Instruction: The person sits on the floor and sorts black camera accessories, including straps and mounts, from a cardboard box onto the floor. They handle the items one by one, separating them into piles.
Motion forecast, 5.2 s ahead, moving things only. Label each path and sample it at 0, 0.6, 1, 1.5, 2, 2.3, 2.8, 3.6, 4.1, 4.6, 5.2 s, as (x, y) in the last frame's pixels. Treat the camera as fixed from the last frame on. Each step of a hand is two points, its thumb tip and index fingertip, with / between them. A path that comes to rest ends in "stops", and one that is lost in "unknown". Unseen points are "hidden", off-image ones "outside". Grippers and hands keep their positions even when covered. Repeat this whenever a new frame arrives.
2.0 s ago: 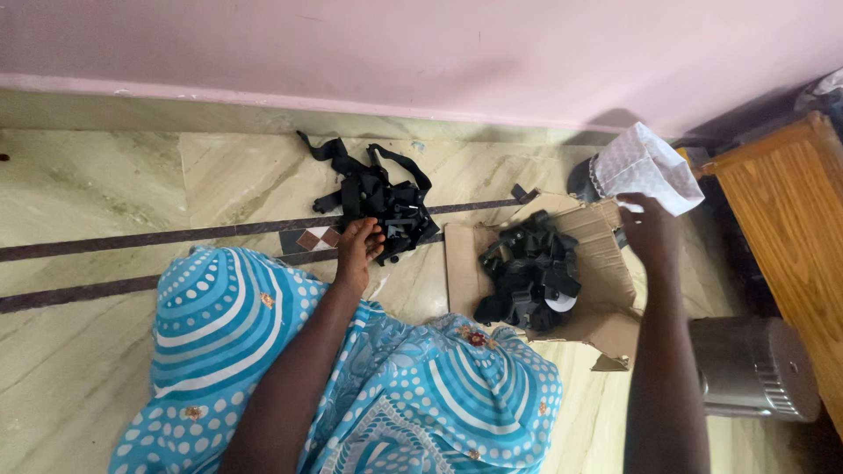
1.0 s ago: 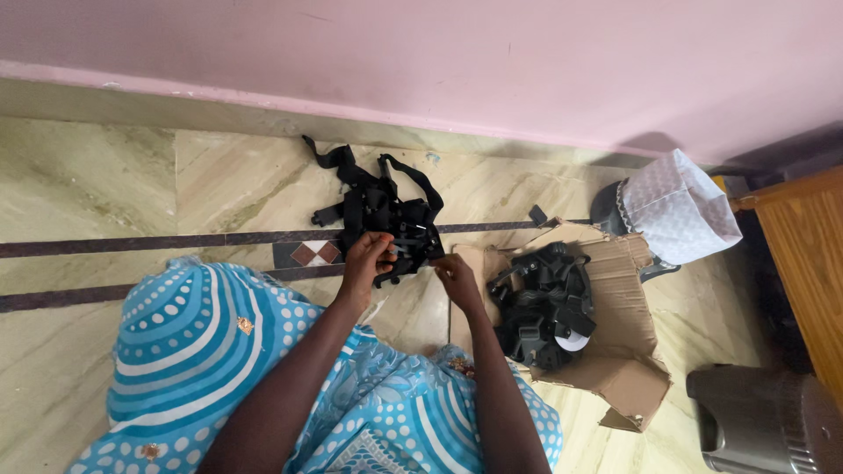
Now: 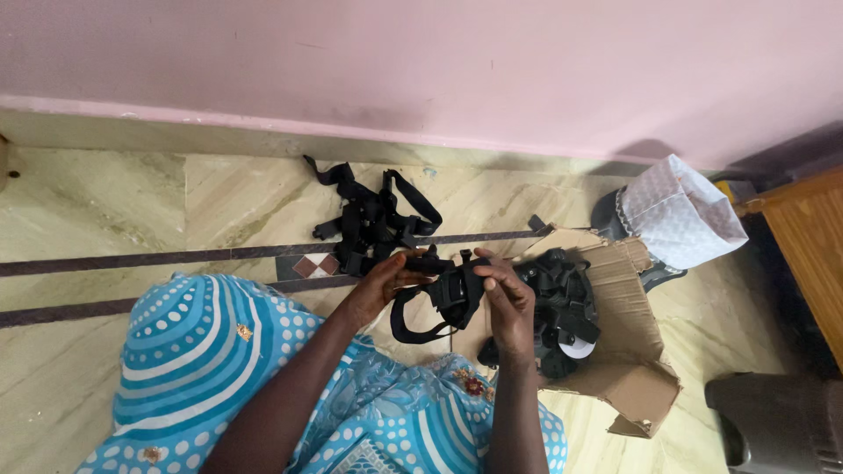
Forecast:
black head strap with phone clamp: (445, 290) (433, 266) (432, 260) (430, 257) (421, 280) (425, 280) (423, 285) (402, 297) (399, 292) (370, 268) (438, 272)
left hand: (401, 255)/(426, 257) (399, 245)/(406, 222) (398, 244)/(401, 224) (391, 251)/(397, 230) (389, 255)/(398, 238) (390, 264)/(392, 244) (388, 273)/(391, 253) (410, 278)/(405, 244) (400, 265)/(392, 240) (374, 248)/(367, 229) (406, 284)/(408, 245)
right hand: (485, 280)/(477, 271) (480, 289)/(477, 274) (474, 284)/(470, 281) (470, 285)/(480, 241) (451, 295)/(452, 265) (456, 298)/(461, 264) (456, 309)/(456, 264) (430, 274)/(400, 295) (430, 289)/(430, 259) (456, 275)/(458, 257) (453, 295)/(473, 251)

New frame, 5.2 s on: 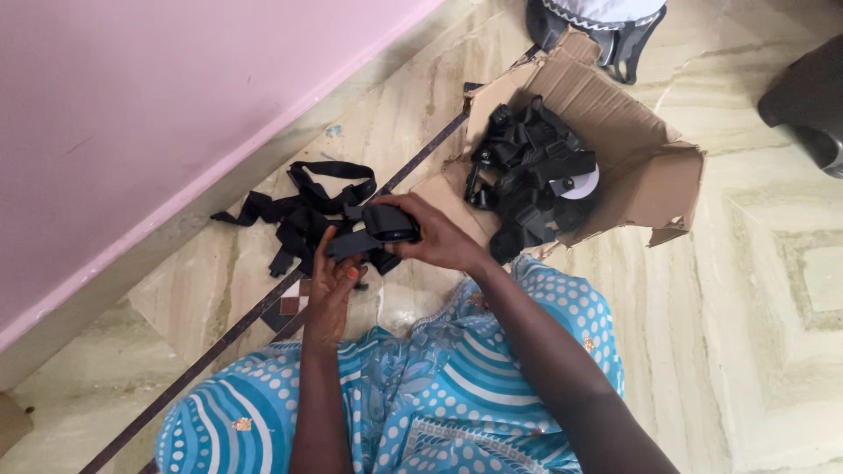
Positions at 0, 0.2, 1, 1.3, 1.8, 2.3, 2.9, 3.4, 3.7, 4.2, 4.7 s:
black head strap with phone clamp: (379, 230) (443, 174) (551, 168) (551, 168) hidden hidden hidden hidden hidden hidden hidden
small black phone clamp: hidden hidden hidden hidden (372, 246) (392, 249) hidden hidden hidden hidden hidden
black thumb screws: (373, 258) (373, 258) (373, 258) (373, 258) (373, 258) (373, 258) (373, 258) (373, 258) (378, 293) (382, 299) (377, 284)
left hand: (355, 269)/(332, 232) (345, 261)/(331, 236) (374, 283)/(366, 270) (379, 302)/(368, 290) (380, 277)/(376, 271) (392, 281)/(391, 267) (393, 295)/(390, 271) (386, 302)/(392, 273) (377, 301)/(384, 284) (383, 296)/(378, 278) (386, 281)/(377, 267)
right hand: (393, 251)/(376, 199) (450, 195)/(459, 140) (429, 218)/(427, 194) (417, 235)/(410, 215) (401, 247)/(387, 222) (398, 236)/(389, 226) (568, 143)/(577, 117) (412, 230)/(405, 220) (414, 240)/(407, 232) (412, 242)/(406, 236) (402, 253)/(394, 242)

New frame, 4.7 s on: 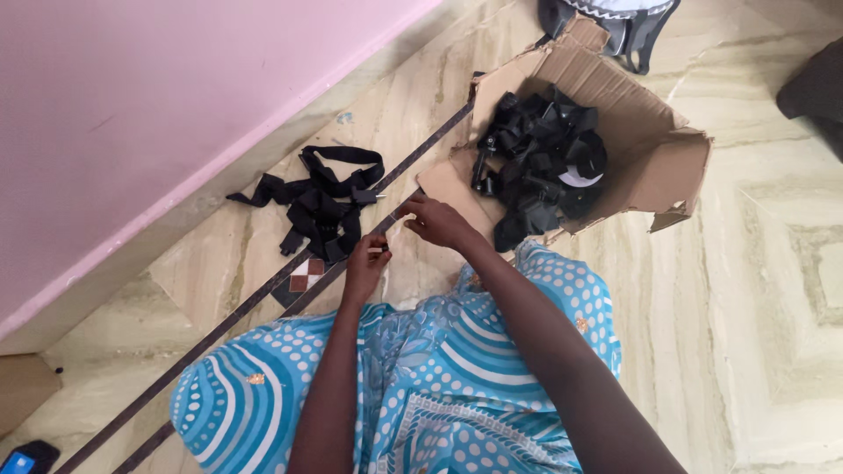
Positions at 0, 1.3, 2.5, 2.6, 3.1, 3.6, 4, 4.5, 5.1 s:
black harness strap with buckles: (321, 221) (321, 221) (385, 224) (386, 226) (390, 220) (449, 167) (562, 137) (572, 128) hidden
left hand: (392, 254)/(384, 241) (388, 282)/(389, 280) (348, 237)/(356, 216) (347, 240)/(357, 215) (329, 226)/(331, 206) (353, 229)/(353, 220) (382, 298)/(374, 277) (387, 296)/(389, 296) (418, 301)/(417, 294)
right hand: (408, 226)/(400, 216) (466, 167)/(461, 154) (403, 237)/(384, 187) (403, 239)/(384, 199) (422, 202)/(422, 213) (470, 145)/(462, 153) (564, 137)/(582, 118) (464, 179)/(464, 166) (416, 233)/(398, 217)

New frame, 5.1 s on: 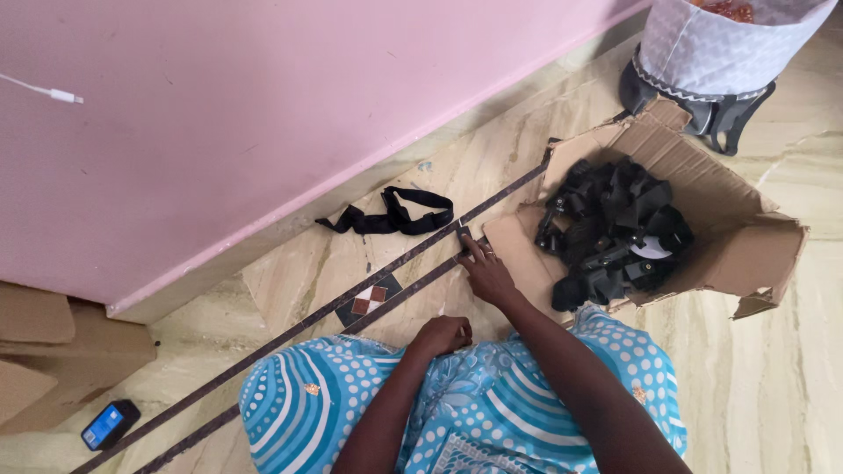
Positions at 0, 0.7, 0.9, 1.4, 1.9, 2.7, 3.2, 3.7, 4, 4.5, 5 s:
long black elastic strap: (398, 215) (398, 215) (398, 215) (398, 215) (398, 215) (430, 287) (420, 209) (403, 257) (405, 258) (411, 243) (428, 224)
small black buckle mount: (465, 236) (463, 287) (463, 302) (491, 272) (522, 239) stops
left hand: (466, 344)/(466, 337) (467, 343)/(467, 331) (467, 343)/(466, 331) (467, 332)/(466, 322) (437, 252)/(433, 222) (480, 308)/(482, 291) (442, 210)/(433, 179) (414, 310)/(420, 285) (423, 301)/(427, 295) (399, 238)/(401, 221) (418, 245)/(408, 208)
right hand: (473, 278)/(458, 260) (460, 293)/(460, 291) (465, 303)/(462, 303) (527, 227)/(526, 218) (515, 253)/(507, 237) (489, 282)/(471, 263) (500, 265)/(488, 250) (497, 269)/(487, 256) (494, 277)/(484, 264) (493, 272)/(484, 260) (544, 223)/(539, 213)

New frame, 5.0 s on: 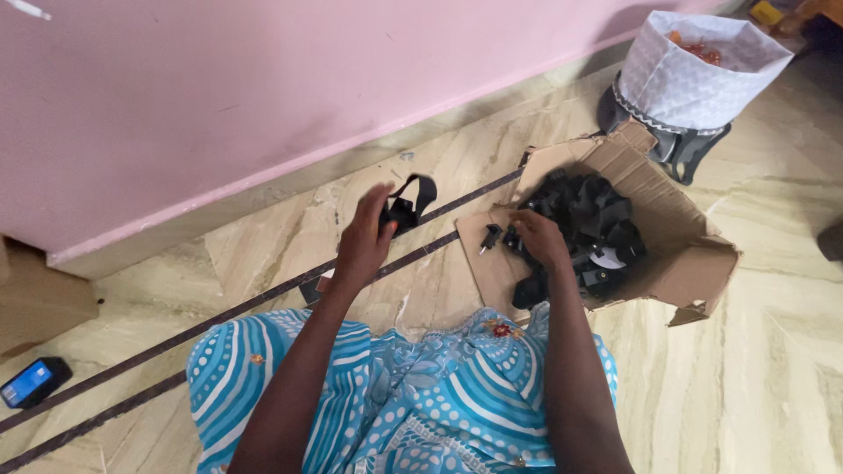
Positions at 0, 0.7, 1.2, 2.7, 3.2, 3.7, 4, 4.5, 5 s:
small black buckle mount: (490, 237) (492, 239) (450, 210) (424, 186) stops
bunched black strap: hidden hidden hidden hidden hidden (547, 285) (547, 285) (539, 284) (464, 265)
left hand: (393, 226)/(389, 187) (418, 306)/(419, 293) (441, 382)/(444, 372) (431, 366)/(427, 362) (427, 374)/(422, 369) (438, 365)/(442, 362) (449, 364)/(448, 358) (450, 357)/(458, 350) (400, 296)/(406, 279)
right hand: (516, 224)/(512, 214) (489, 256)/(489, 248) (454, 238)/(453, 220) (438, 372)/(438, 368) (431, 370)/(431, 365) (450, 323)/(443, 317) (520, 269)/(522, 264) (525, 272)/(528, 267) (501, 247)/(489, 243)

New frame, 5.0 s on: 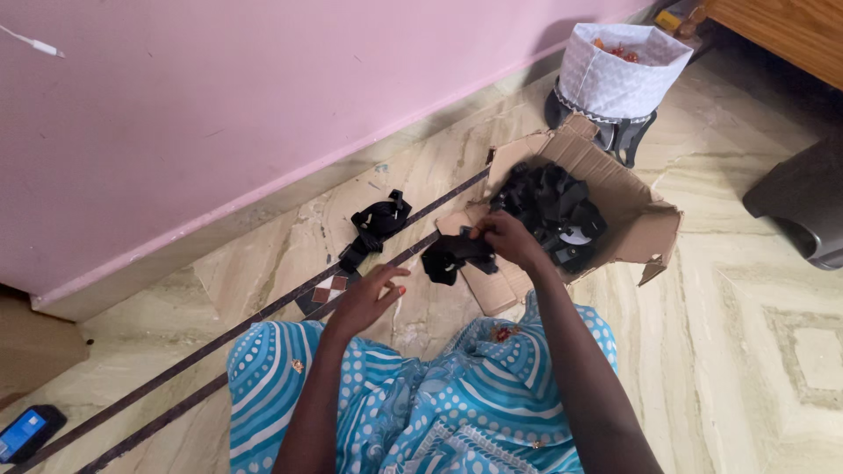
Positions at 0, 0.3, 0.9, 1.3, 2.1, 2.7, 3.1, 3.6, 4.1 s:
bunched black strap: (456, 255) (388, 250) (357, 234) (365, 231) stops
black strap with clip mount: hidden hidden (561, 214) (556, 196) (407, 232) (411, 246) (430, 243) (411, 248) (395, 247)
left hand: (404, 290)/(405, 274) (383, 236)/(376, 213) (402, 262)/(399, 246) (398, 255)/(398, 240) (407, 255)/(409, 244) (417, 268)/(406, 249) (401, 252)/(407, 234) (402, 257)/(400, 235) (375, 241)/(377, 224)
right hand: (485, 237)/(474, 235) (451, 206)/(443, 199) (544, 220)/(544, 217) (574, 184)/(570, 177) (435, 225)/(424, 211) (418, 262)/(413, 223) (443, 224)/(429, 224) (438, 221)/(421, 228) (450, 217)/(437, 220)

